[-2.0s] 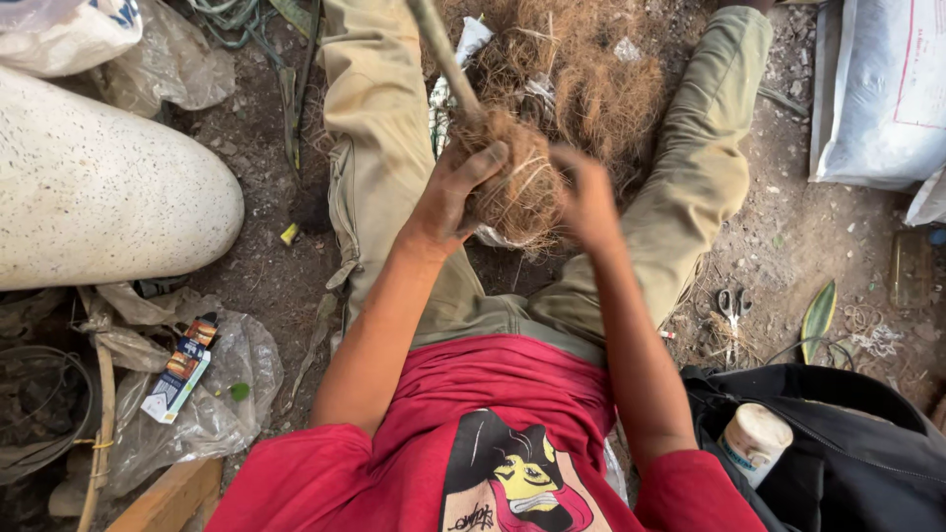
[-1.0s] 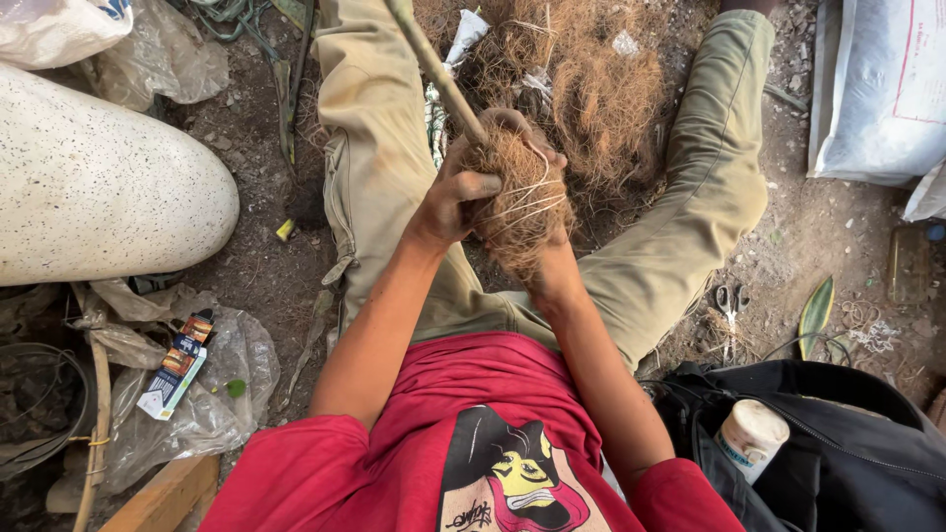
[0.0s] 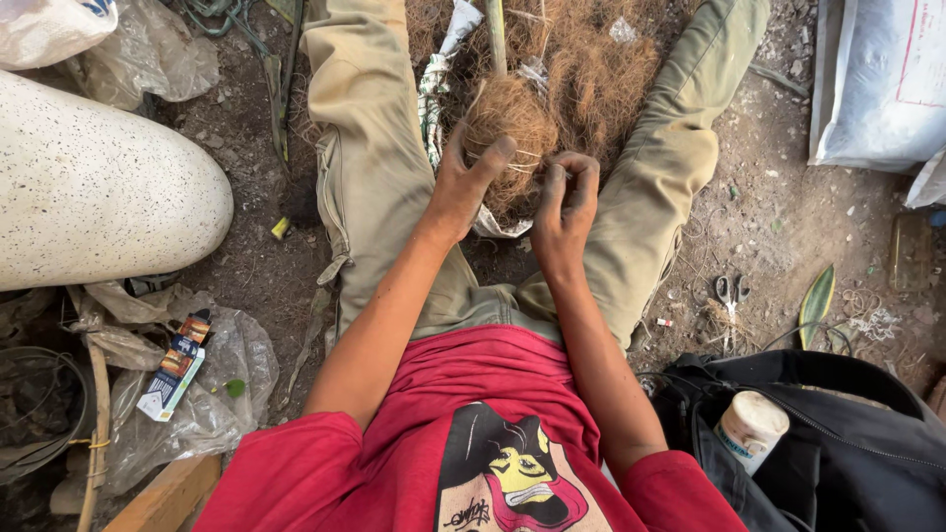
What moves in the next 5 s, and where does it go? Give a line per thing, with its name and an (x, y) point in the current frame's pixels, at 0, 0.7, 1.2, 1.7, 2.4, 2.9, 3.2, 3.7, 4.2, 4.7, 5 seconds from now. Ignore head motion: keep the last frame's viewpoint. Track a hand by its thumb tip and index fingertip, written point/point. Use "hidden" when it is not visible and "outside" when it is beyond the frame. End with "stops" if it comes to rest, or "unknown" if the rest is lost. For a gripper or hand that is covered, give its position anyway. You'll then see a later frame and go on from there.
coconut-fiber ball with plant stem, tied with string: (507, 136) (514, 140) (516, 131) (516, 135) (515, 130) (513, 138) (511, 150) (508, 146) (511, 126) (522, 38) (508, 19)
left hand: (508, 145)/(499, 108) (524, 164)/(497, 105) (522, 156)/(492, 105) (524, 164)/(496, 110) (515, 154)/(490, 106) (513, 157)/(492, 117) (517, 168)/(495, 133) (506, 166)/(487, 125) (520, 167)/(489, 101) (515, 161)/(487, 99) (486, 160)/(459, 122)
right hand: (556, 166)/(556, 168) (550, 165)/(555, 162) (547, 165)/(554, 164) (538, 162)/(546, 156) (527, 159)/(538, 157) (534, 165)/(538, 163) (525, 184)/(538, 176) (536, 164)/(544, 158) (542, 158)/(560, 132) (512, 56)/(542, 33) outside

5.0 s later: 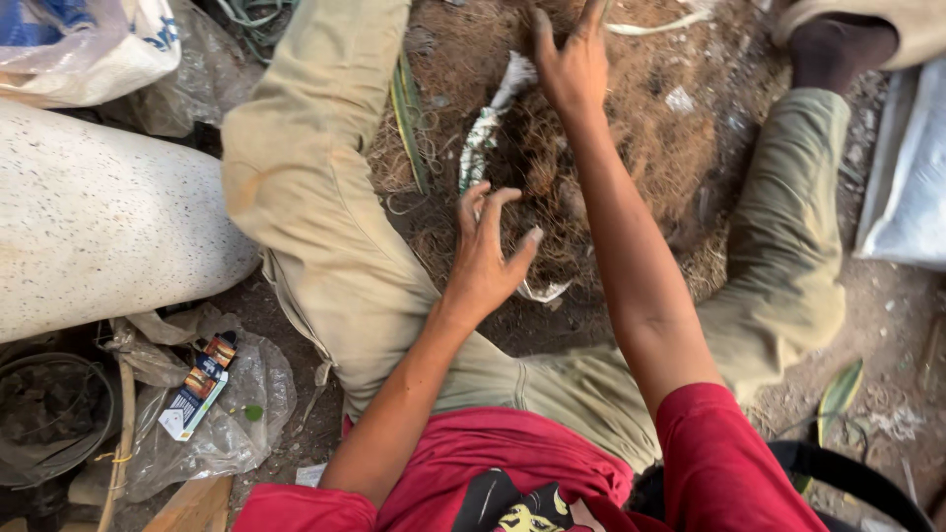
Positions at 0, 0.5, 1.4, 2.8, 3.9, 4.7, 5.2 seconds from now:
coconut-fiber ball with plant stem, tied with string: (567, 73) (544, 39) stops
yellow-edged snake plant leaf cutting: (408, 121) (408, 121) (457, 87) (526, 141) (516, 152) (519, 160) (547, 145)
clump of dark soil: hidden hidden hidden hidden (601, 229) (597, 228) (582, 228)
left hand: (539, 236)/(515, 194) (462, 189)/(441, 171) (468, 178)/(450, 154) (544, 216)/(540, 208) (571, 221)/(551, 213) (587, 234)/(555, 206) (598, 237)/(558, 218)
right hand: (541, 22)/outside (460, 77)/(463, 52) (473, 136)/(474, 136) (581, 183)/(595, 181) (591, 223)/(601, 215) (590, 224)/(595, 218) (585, 229)/(601, 223)

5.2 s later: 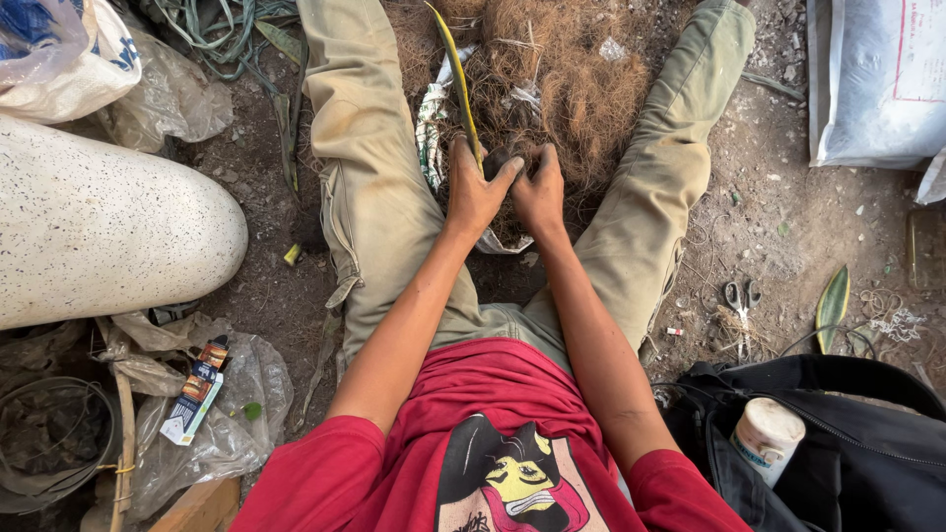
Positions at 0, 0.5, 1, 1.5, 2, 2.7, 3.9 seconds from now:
yellow-edged snake plant leaf cutting: (458, 81) (445, 80) (468, 80) (460, 82) (478, 82) (553, 86) (549, 114)
clump of dark soil: (510, 160) (549, 155) (518, 161) (506, 175) (511, 172) (523, 167) (523, 170)
left hand: (520, 160)/(482, 149) (497, 152)/(454, 136) (497, 146)/(501, 143) (487, 142)/(480, 147) (494, 145)/(501, 157) (513, 154)/(509, 146) (531, 193)/(513, 153)
right hand: (518, 165)/(532, 156) (539, 150)/(552, 140) (535, 150)/(527, 136) (511, 166)/(504, 152) (507, 163)/(512, 161) (534, 148)/(525, 151) (531, 148)/(519, 131)

